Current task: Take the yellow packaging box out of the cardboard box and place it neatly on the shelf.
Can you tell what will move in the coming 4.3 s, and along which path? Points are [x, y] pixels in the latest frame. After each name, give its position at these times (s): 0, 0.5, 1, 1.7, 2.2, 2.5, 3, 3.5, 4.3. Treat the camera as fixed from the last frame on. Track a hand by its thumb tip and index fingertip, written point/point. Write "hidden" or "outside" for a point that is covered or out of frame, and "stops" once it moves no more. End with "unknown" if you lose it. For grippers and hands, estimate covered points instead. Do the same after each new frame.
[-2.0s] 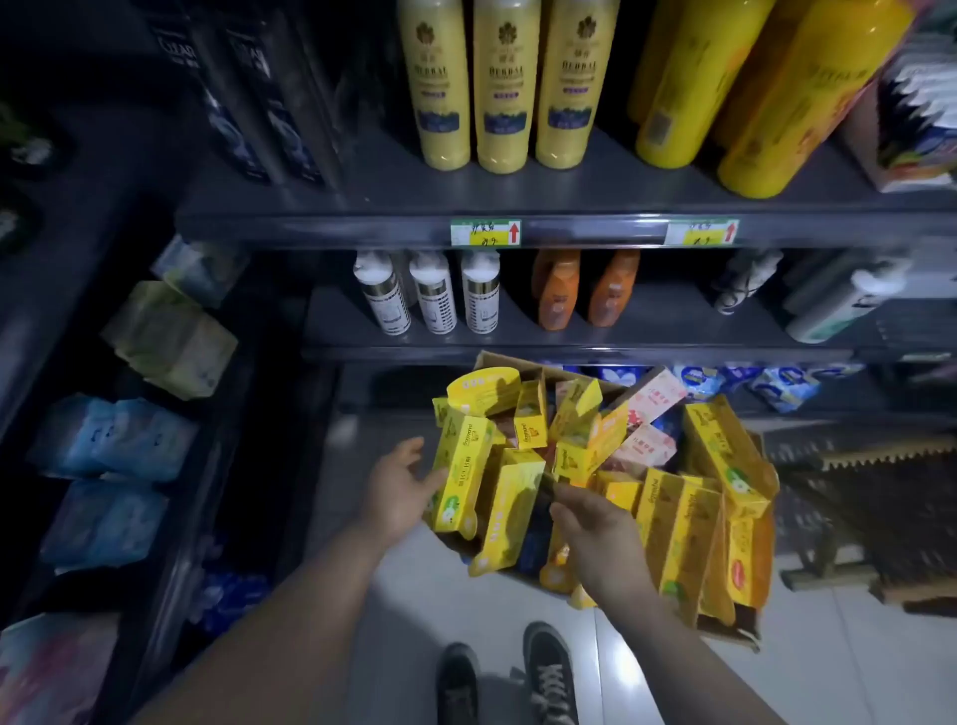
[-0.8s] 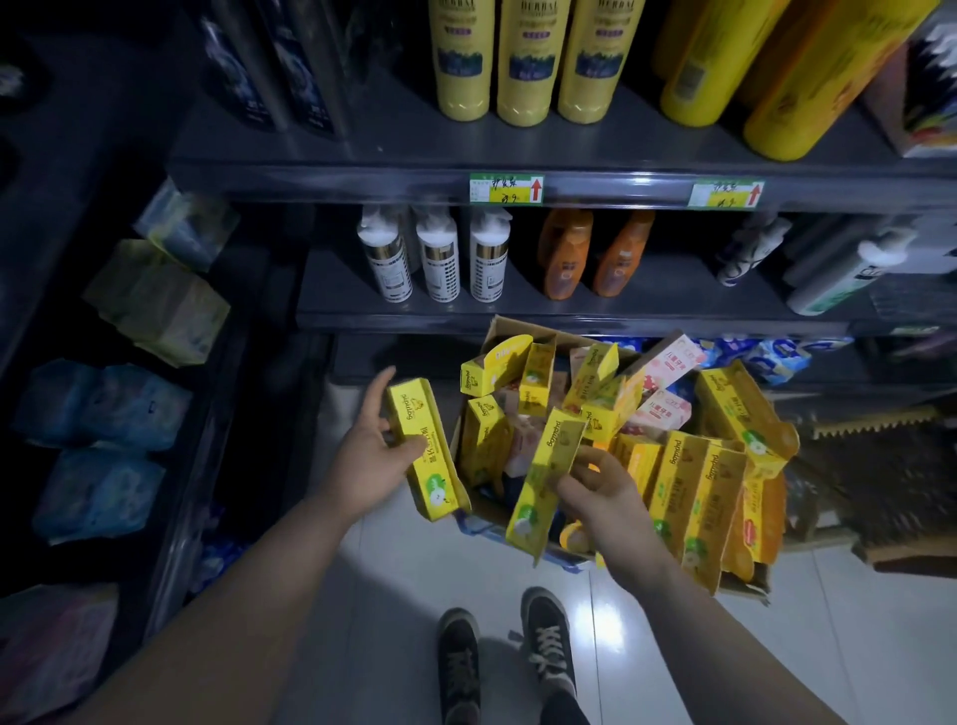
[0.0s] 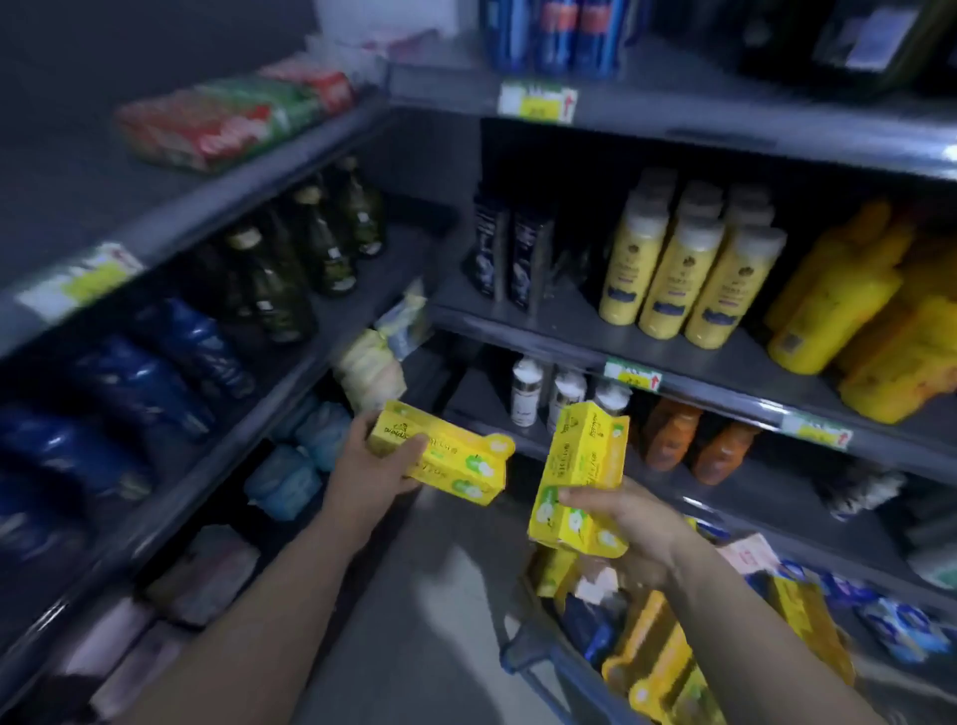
yellow toothpaste box: [441, 453] [61, 610] hidden hidden hidden hidden hidden hidden hidden
yellow toothpaste box: [580, 478] [349, 460] hidden hidden hidden hidden hidden hidden hidden
left hand: [420, 437]/[399, 415] outside unknown
right hand: [558, 502]/[549, 486] [337, 502]/[327, 477] unknown

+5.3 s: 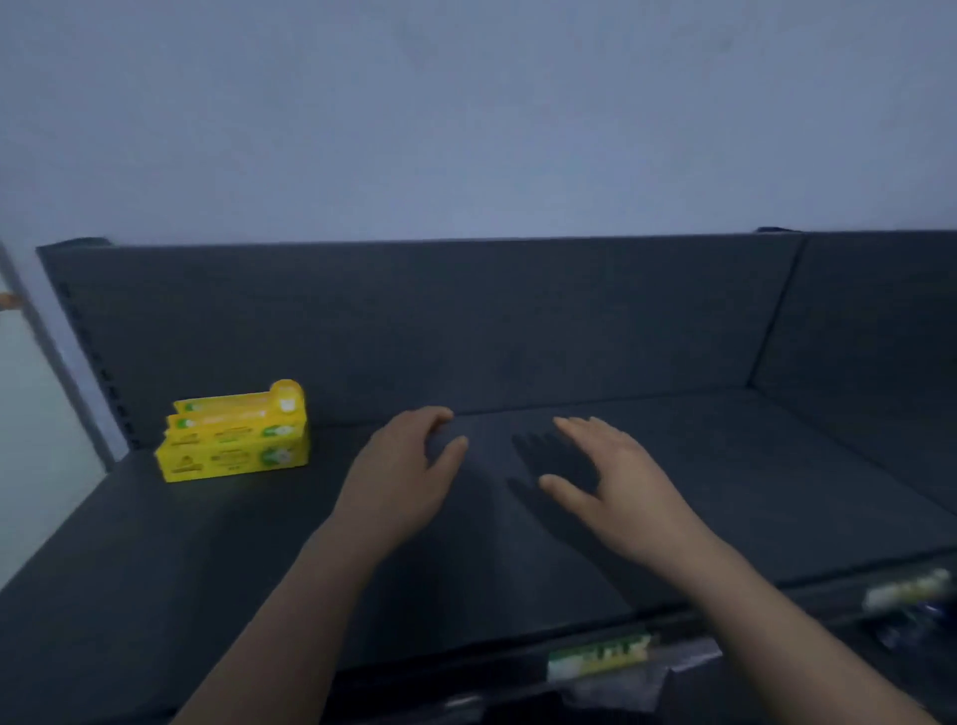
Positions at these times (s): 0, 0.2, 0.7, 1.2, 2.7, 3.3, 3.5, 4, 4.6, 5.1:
left hand: [460, 434]/[450, 409] [692, 489]/[672, 455] outside outside unknown
right hand: [537, 471]/[552, 408] [774, 530]/[784, 455] outside unknown

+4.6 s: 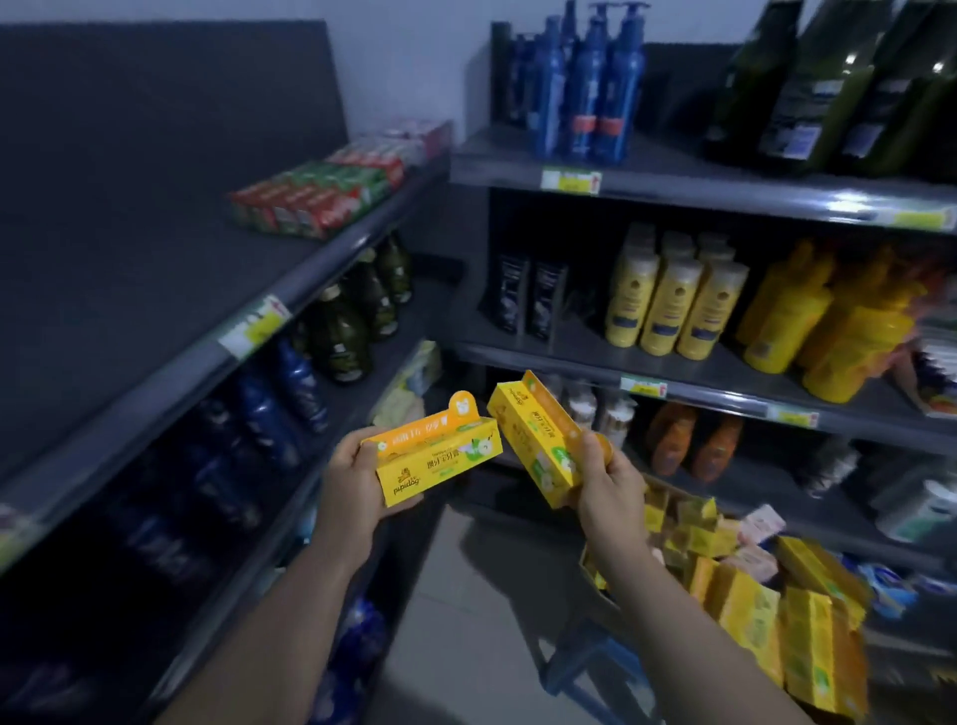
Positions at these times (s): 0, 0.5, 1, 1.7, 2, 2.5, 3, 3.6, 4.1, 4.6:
yellow toothpaste box with orange flap: [434, 453] [201, 529] hidden hidden hidden hidden hidden hidden hidden hidden
yellow toothpaste box with orange flap: [541, 438] [342, 452] outside hidden hidden hidden hidden hidden hidden hidden
left hand: [374, 440]/[392, 435] [93, 562]/[114, 537] unknown
right hand: [584, 431]/[560, 440] [402, 412]/[373, 419] outside unknown

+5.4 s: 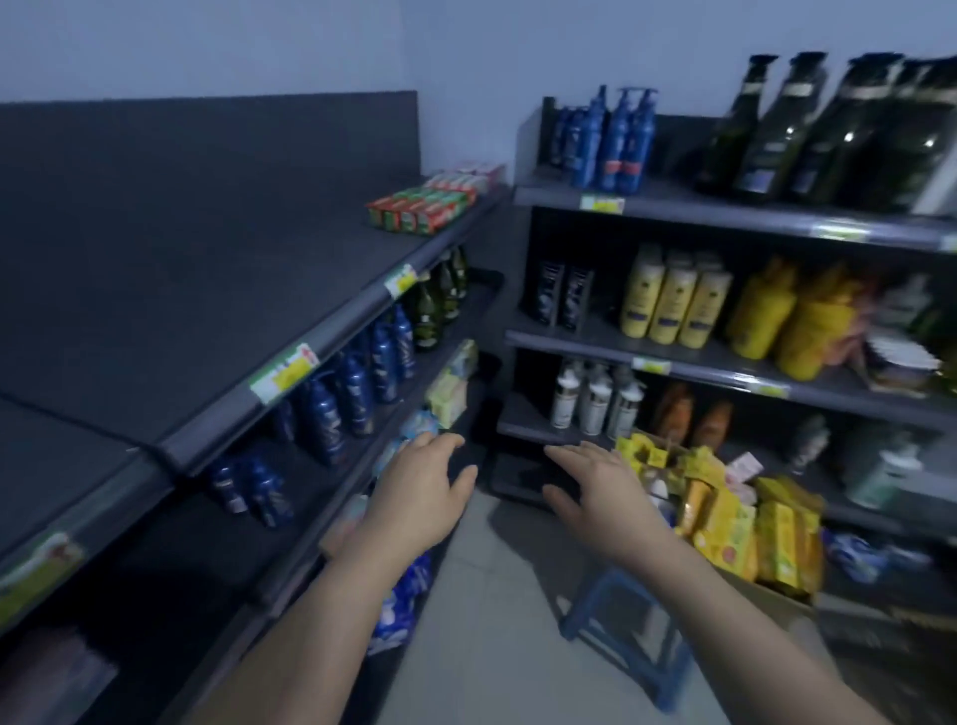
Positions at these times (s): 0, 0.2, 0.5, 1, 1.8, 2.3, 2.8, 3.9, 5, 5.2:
yellow toothpaste box with orange flap: hidden hidden [625, 479] [625, 479] [633, 479] [627, 470] [641, 444] [608, 386] [71, 538] outside
pale yellow toothpaste box: hidden hidden hidden [709, 465] [709, 465] [707, 464] [709, 465] [674, 357] [155, 375] outside
left hand: [472, 463]/[460, 437] [540, 448]/[531, 426] [598, 419]/[595, 406] [636, 443]/[633, 437] [639, 461]/[647, 458] [625, 461]/[636, 453] [632, 436]/[636, 421] [601, 379]/[595, 366] outside unknown
right hand: [541, 482]/[541, 442] [609, 484]/[612, 454] [677, 462]/[682, 445] [719, 482]/[723, 476] [712, 478]/[710, 472] [702, 468]/[719, 468] [694, 460]/[707, 469] [684, 371]/[689, 351] [234, 401]/[221, 351] outside

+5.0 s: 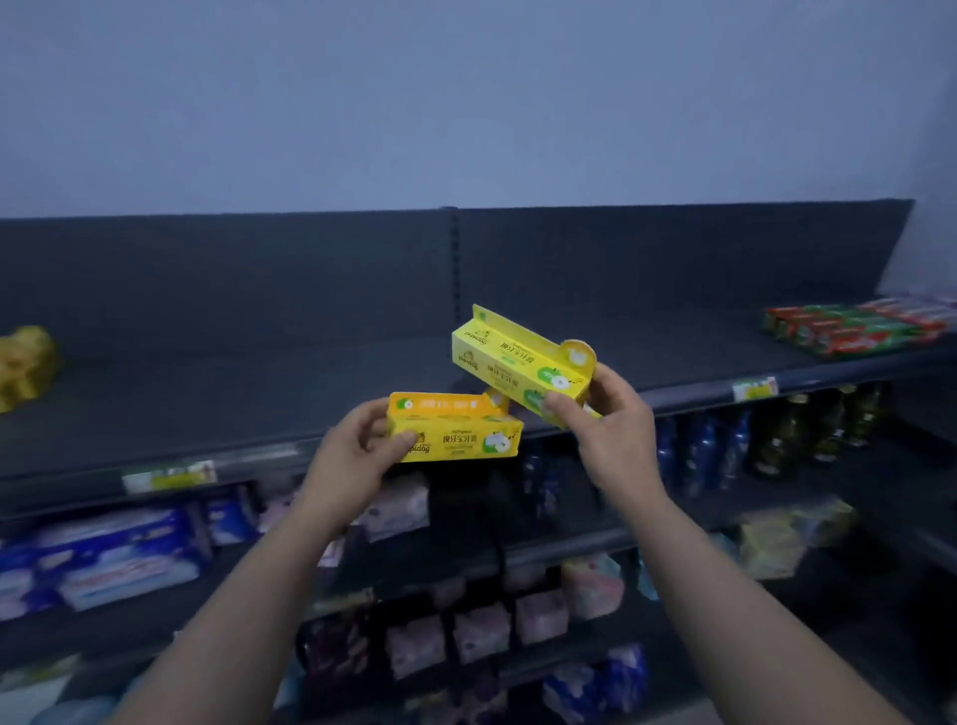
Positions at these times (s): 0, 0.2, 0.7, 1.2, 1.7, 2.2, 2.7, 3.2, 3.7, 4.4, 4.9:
yellow toothpaste box with orange flap: [453, 428] [314, 428] [21, 439] outside outside outside outside outside outside hidden hidden
pale yellow toothpaste box: [523, 368] [396, 356] [159, 341] [88, 328] [52, 351] outside outside outside outside hidden hidden
left hand: [412, 436]/[407, 405] [249, 442]/[247, 410] outside outside outside outside outside outside [187, 374]/[214, 360] [649, 554]/[665, 530] [921, 681]/[942, 668]
right hand: [546, 399]/[556, 369] [409, 385]/[419, 351] [164, 357]/[166, 329] [97, 331]/[93, 311] [45, 344]/[48, 331] outside outside [25, 391]/[62, 354] [247, 403]/[279, 366] [707, 615]/[746, 578] outside

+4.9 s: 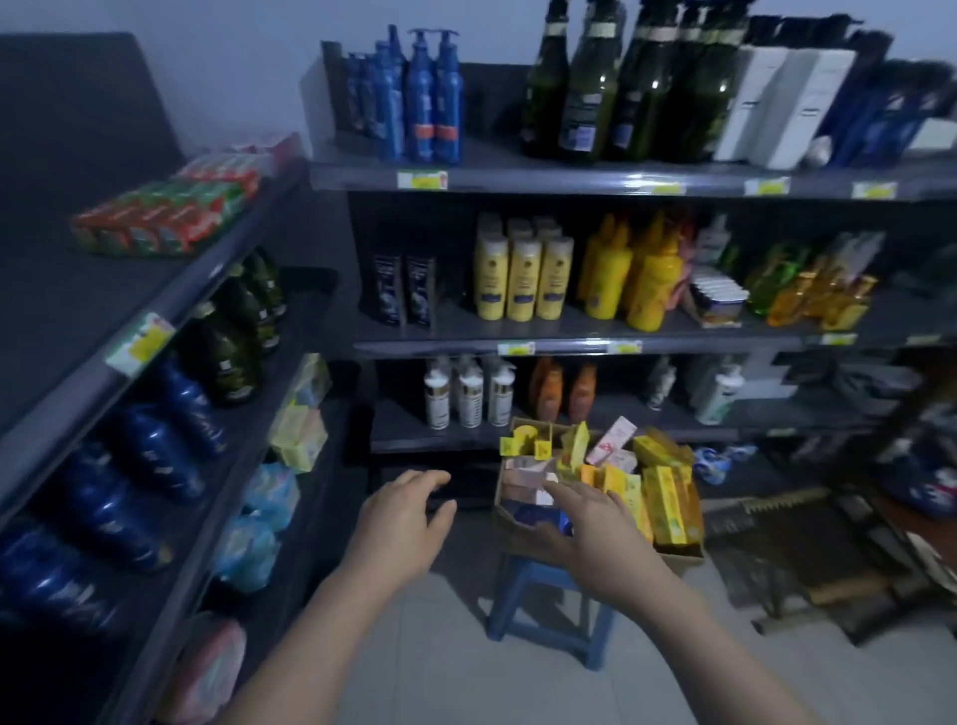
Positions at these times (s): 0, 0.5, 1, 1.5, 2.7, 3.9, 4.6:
yellow toothpaste box with orange flap: [659, 450] [659, 450] [659, 450] [659, 450] [674, 460] [526, 377] [129, 688]
yellow toothpaste box with orange flap: [668, 504] [668, 504] [668, 504] [668, 500] [731, 483] [583, 359] [265, 494]
left hand: [453, 498]/[449, 469] [571, 463]/[575, 451] [629, 440]/[627, 433] [625, 451]/[628, 444] [657, 451]/[661, 444] [520, 389]/[500, 366] outside
right hand: [536, 517]/[537, 479] [675, 509]/[679, 491] [710, 498]/[715, 494] [665, 508]/[681, 517] [719, 487]/[734, 498] [589, 381]/[604, 379] [292, 536]/[300, 511]

